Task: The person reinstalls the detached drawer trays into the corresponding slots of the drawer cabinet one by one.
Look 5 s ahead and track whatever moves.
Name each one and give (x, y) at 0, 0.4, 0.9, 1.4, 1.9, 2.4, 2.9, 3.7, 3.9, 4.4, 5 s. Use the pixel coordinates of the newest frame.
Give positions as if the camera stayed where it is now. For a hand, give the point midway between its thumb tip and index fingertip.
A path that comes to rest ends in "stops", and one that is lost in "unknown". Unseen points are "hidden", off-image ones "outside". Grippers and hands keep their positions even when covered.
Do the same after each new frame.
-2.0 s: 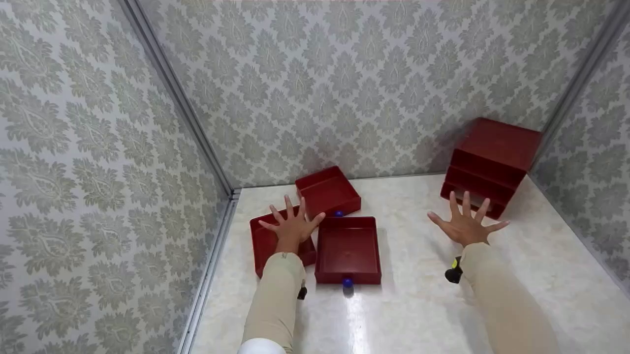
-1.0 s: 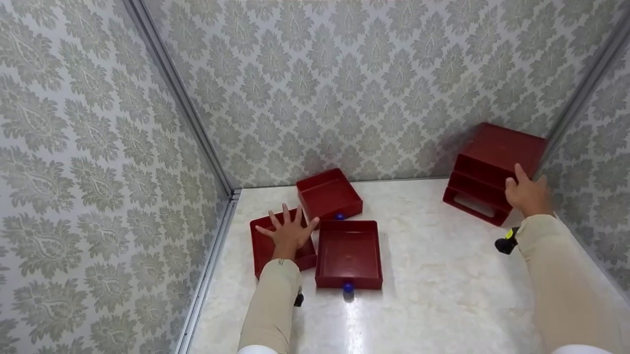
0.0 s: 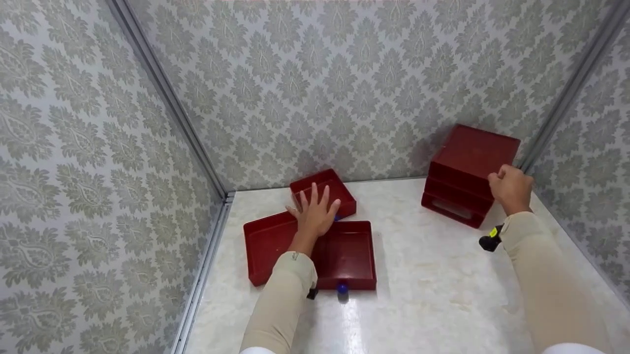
dark red drawer cabinet: (471, 172) (435, 180) (423, 180) stops
red drawer tray with blue knob: (345, 256) (345, 256) (345, 256) (345, 256) (345, 256) (345, 256) (350, 251) (357, 253) (372, 255) (421, 260) (430, 253)
left hand: (328, 192) (373, 193) (385, 186) (389, 189) unknown
right hand: (492, 177) (467, 179) (452, 170) (450, 165) stops

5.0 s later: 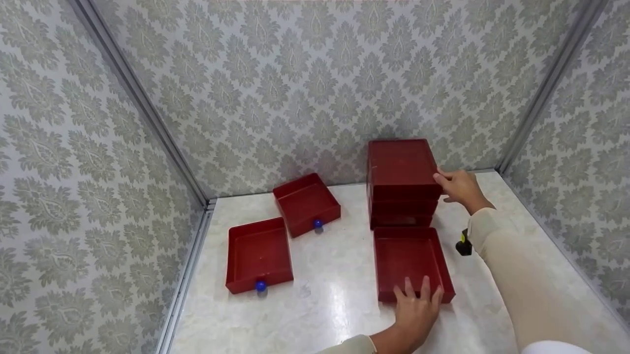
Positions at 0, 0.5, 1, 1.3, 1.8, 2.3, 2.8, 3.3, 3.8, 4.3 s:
red drawer tray with blue knob: (411, 264) (406, 256) (409, 252) (408, 248) (406, 239) (407, 243) (406, 236) (401, 226) stops
left hand: (428, 299) (422, 286) (427, 282) (423, 275) (422, 268) (434, 305) (430, 287) (408, 258) (394, 242) unknown

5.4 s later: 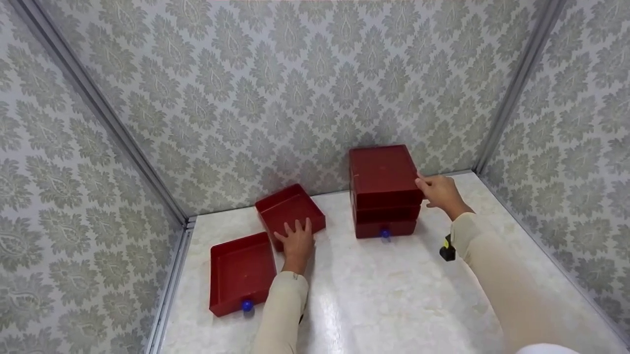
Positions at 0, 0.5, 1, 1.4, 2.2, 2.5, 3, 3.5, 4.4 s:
red drawer tray with blue knob: (290, 214) (291, 217) (298, 218) (315, 236) (383, 275) (389, 268) (398, 246) (394, 240) (393, 236)
left hand: (304, 228) (301, 235) (309, 235) (327, 260) (398, 312) (401, 301) (412, 272) (407, 264) (410, 283)

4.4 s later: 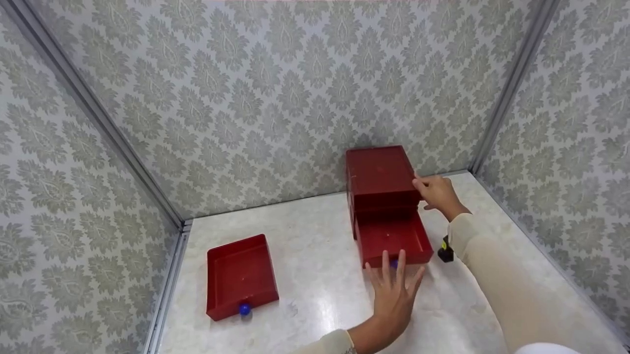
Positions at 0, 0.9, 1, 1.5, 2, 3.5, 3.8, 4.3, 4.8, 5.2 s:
red drawer tray with blue knob: (391, 237) (388, 222) (387, 220) (384, 215) (385, 216) (385, 216) (385, 216) (385, 216) (385, 216) hidden
red drawer tray with blue knob: (242, 276) (242, 276) (242, 276) (242, 276) (242, 276) (241, 274) (241, 275) (274, 266) (342, 253) (382, 249)
left hand: (409, 284) (396, 266) (394, 260) (388, 248) (381, 246) (251, 307) (251, 306) (282, 288) (346, 278) (390, 279)

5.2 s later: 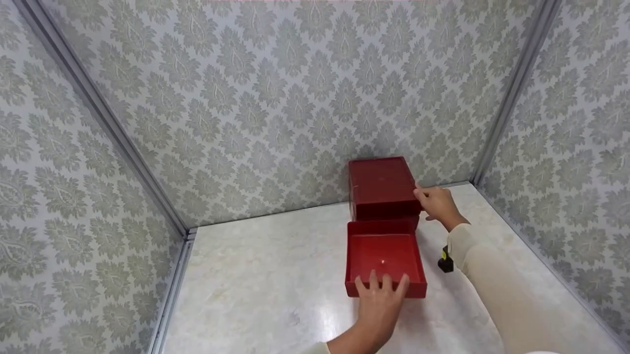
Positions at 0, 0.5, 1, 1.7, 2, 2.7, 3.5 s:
red drawer tray with blue knob: (384, 258) (396, 252) (398, 246) (396, 235) (396, 228) (395, 226) (393, 219)
left hand: (392, 288) (407, 285) (413, 270) (410, 257) (409, 241) (416, 266) (411, 260)

